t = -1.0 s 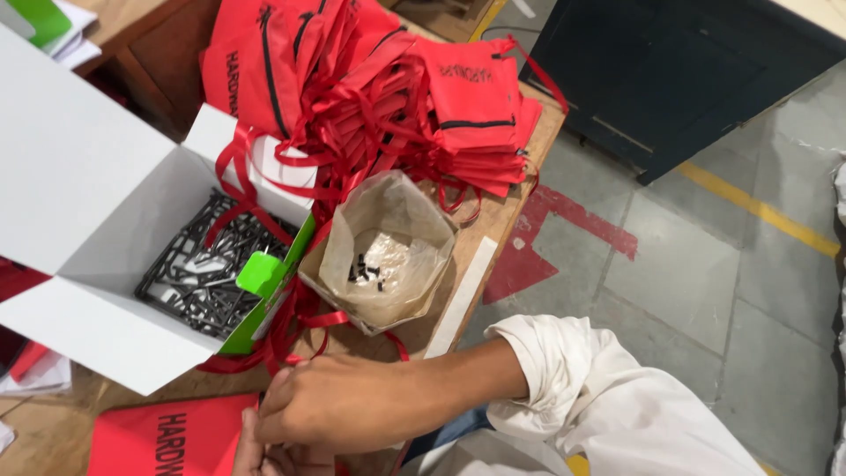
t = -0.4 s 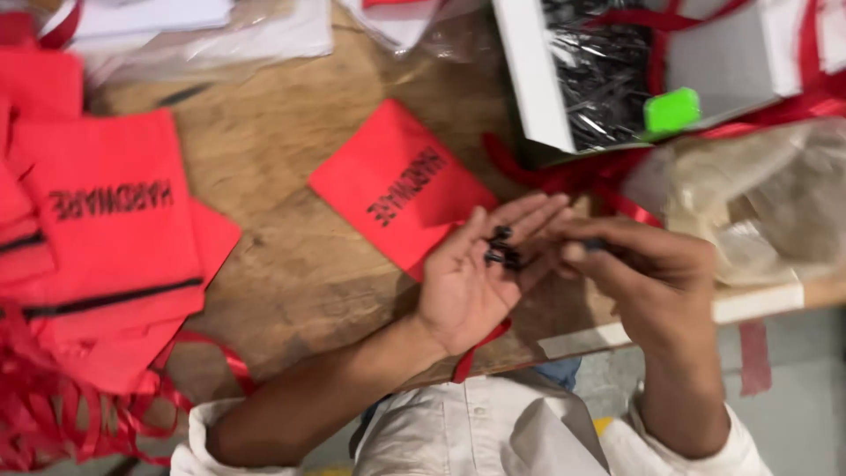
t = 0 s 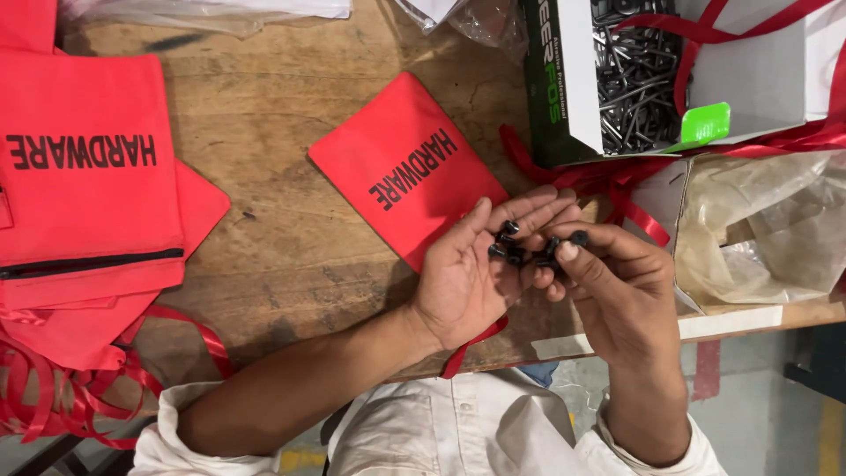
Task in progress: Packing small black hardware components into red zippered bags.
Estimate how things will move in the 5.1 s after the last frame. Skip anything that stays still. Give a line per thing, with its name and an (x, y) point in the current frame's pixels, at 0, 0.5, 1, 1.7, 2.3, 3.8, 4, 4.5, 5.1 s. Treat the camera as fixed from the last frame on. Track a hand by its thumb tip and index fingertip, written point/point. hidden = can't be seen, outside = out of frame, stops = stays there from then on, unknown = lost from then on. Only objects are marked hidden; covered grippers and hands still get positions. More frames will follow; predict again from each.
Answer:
bunch of small black screws: (518, 247) (514, 236) (574, 237) (551, 256) (538, 238) (529, 253) (528, 255) (540, 249) (533, 248)
left hand: (478, 194)/(551, 197) (482, 188)/(557, 186) (498, 206)/(529, 170) (543, 233)/(570, 209) (491, 188)/(516, 201) (491, 195)/(497, 186) (490, 196)/(496, 187) (505, 222)/(517, 197) (542, 269)/(549, 196)
right hand: (576, 249)/(561, 230) (590, 220)/(584, 198) (654, 242)/(585, 198) (608, 227)/(536, 219) (640, 218)/(541, 198) (548, 249)/(521, 216) (540, 255)/(523, 220) (611, 220)/(529, 215) (616, 218)/(529, 216)

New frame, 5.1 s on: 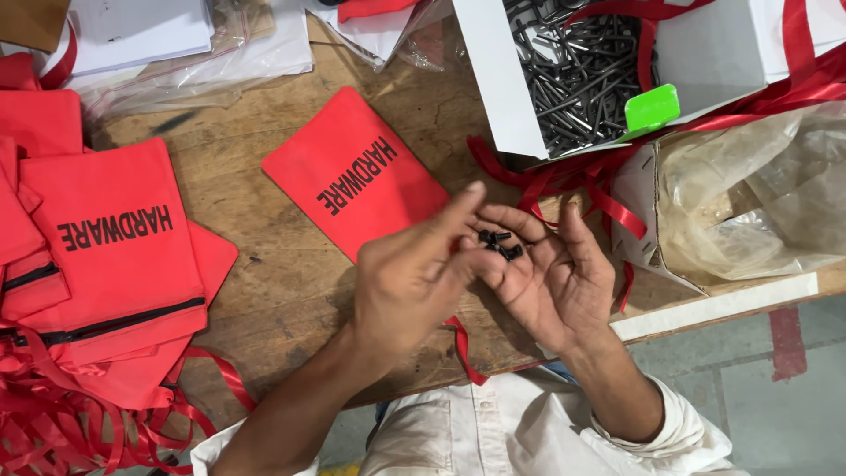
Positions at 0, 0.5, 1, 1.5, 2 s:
left hand: (496, 265)/(484, 193) (450, 238)/(482, 217) (516, 260)/(544, 203) (421, 223)/(428, 159) (422, 217)/(446, 170)

